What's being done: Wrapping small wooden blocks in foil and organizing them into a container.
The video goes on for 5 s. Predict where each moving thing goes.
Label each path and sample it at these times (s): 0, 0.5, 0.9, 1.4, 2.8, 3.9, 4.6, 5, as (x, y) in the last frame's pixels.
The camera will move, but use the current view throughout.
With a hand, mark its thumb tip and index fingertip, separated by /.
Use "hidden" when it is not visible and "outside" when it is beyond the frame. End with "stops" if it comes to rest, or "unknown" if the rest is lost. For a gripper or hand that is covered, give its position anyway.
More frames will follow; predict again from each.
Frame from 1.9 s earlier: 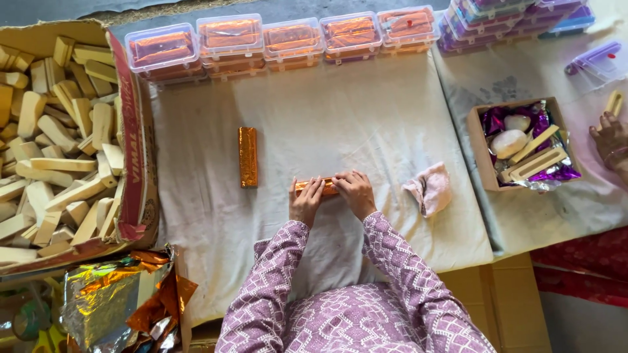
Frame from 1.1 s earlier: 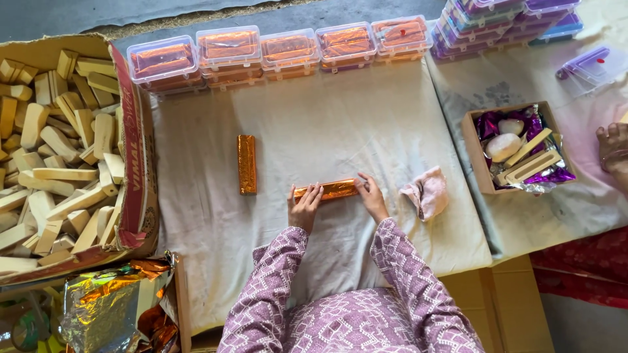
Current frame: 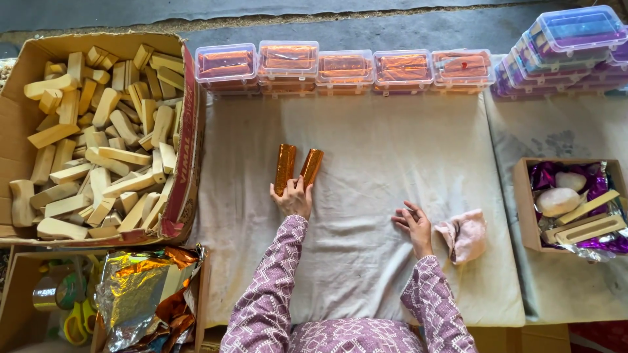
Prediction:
orange foil-wrapped block: (309, 171) (305, 167) (302, 166) (303, 169) (298, 173) (288, 163) stops
pink cloth: (463, 235) (463, 235) (463, 235) (463, 235) (463, 235) (472, 221) (354, 241) (347, 219)
left hand: (310, 186)/(300, 177) (306, 183)/(297, 178) (299, 182)/(292, 176) (306, 187)/(294, 176) (306, 195)/(288, 182) (350, 285)/(357, 279) (358, 241)/(349, 232) (298, 273)/(293, 264)
right hand: (405, 210)/(405, 201) (405, 211)/(404, 202) (405, 211)/(404, 203) (405, 210)/(403, 204) (405, 210)/(402, 204) (462, 232)/(469, 220) (374, 244)/(372, 232) (367, 219)/(360, 209)

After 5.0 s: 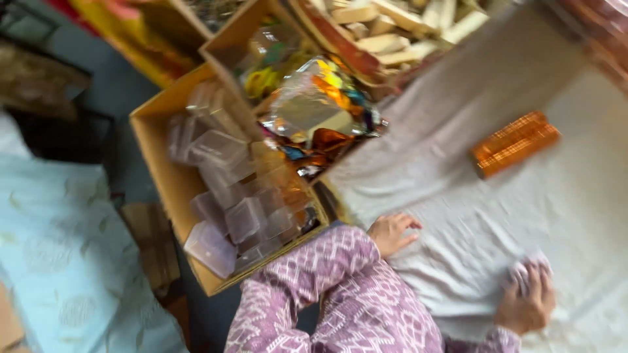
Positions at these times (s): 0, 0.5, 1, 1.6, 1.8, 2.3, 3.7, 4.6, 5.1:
pink cloth: (530, 272) (534, 266) (522, 253) (548, 290) (561, 333) outside (538, 311) (557, 292) (564, 307)
clear plastic hinged container: hidden hidden hidden hidden (510, 250) (551, 298) (566, 310) (557, 301) (560, 301)
left hand: (419, 240)/(420, 229) (270, 176)/(260, 172) (286, 207)/(259, 191) (392, 220)/(392, 183) (471, 273)/(488, 242) (497, 321)/(537, 300) (546, 259)/(535, 234) (508, 297)/(537, 262) (508, 294)/(538, 265)
right hand: (518, 281)/(528, 269) (519, 280)/(533, 265) (510, 259)/(523, 249) (527, 295)/(552, 287) (538, 338)/(566, 332) outside (520, 318)/(550, 312) (549, 297)/(562, 293) (543, 306)/(575, 307)

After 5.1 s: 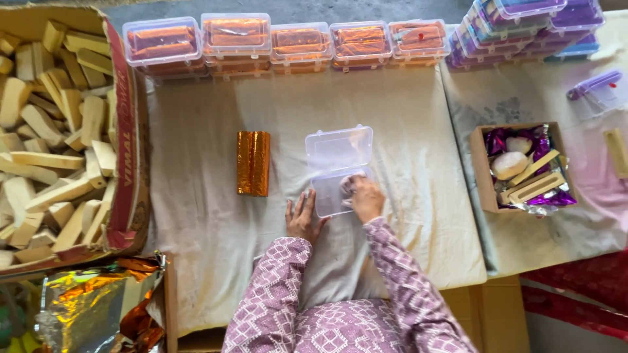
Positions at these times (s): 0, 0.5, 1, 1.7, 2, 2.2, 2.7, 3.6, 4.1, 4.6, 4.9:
pink cloth: (348, 187) (347, 188) (329, 185) (321, 189) (339, 195) (350, 190) (351, 184) (348, 194) (356, 181) (324, 200) (355, 186)
right hand: (344, 200)/(350, 181) (347, 199)/(340, 191) (329, 193)/(324, 182) (328, 199)/(318, 188) (340, 206)/(337, 207) (349, 201)/(345, 198) (345, 201)/(343, 181) (345, 198)/(345, 200) (349, 201)/(353, 177) (326, 201)/(327, 200) (351, 195)/(349, 186)

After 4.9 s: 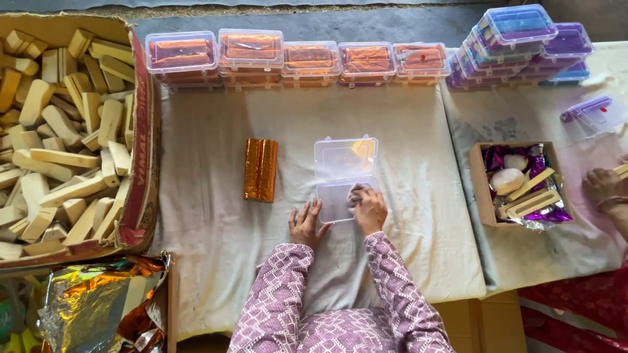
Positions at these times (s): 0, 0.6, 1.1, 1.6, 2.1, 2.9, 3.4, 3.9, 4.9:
pink cloth: (356, 195) (326, 197) (353, 203) (338, 198) (328, 213) (323, 192) (353, 206) (334, 197) (358, 196)
right hand: (352, 204)/(350, 195) (326, 203)/(320, 196) (348, 207)/(346, 205) (337, 207)/(335, 187) (329, 210)/(338, 207) (327, 203)/(323, 188) (349, 210)/(345, 212) (333, 215)/(333, 191) (354, 202)/(353, 194)

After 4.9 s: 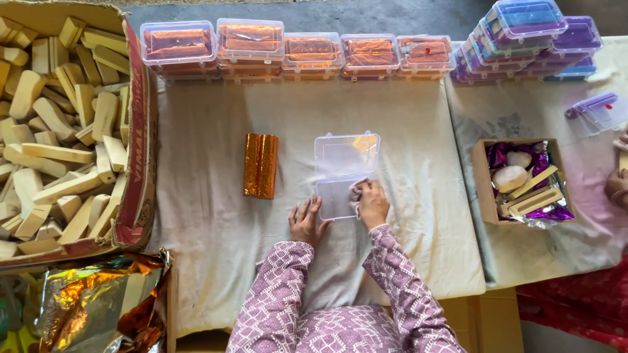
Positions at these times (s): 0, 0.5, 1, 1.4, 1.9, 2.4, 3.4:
pink cloth: (358, 192) (323, 191) (355, 202) (325, 192) (356, 186) (328, 211) (327, 190)
right hand: (354, 199)/(353, 190) (328, 204)/(318, 188) (348, 211)/(345, 209) (328, 205)/(320, 192) (347, 207)/(361, 180) (331, 198)/(338, 191) (326, 202)/(322, 188)

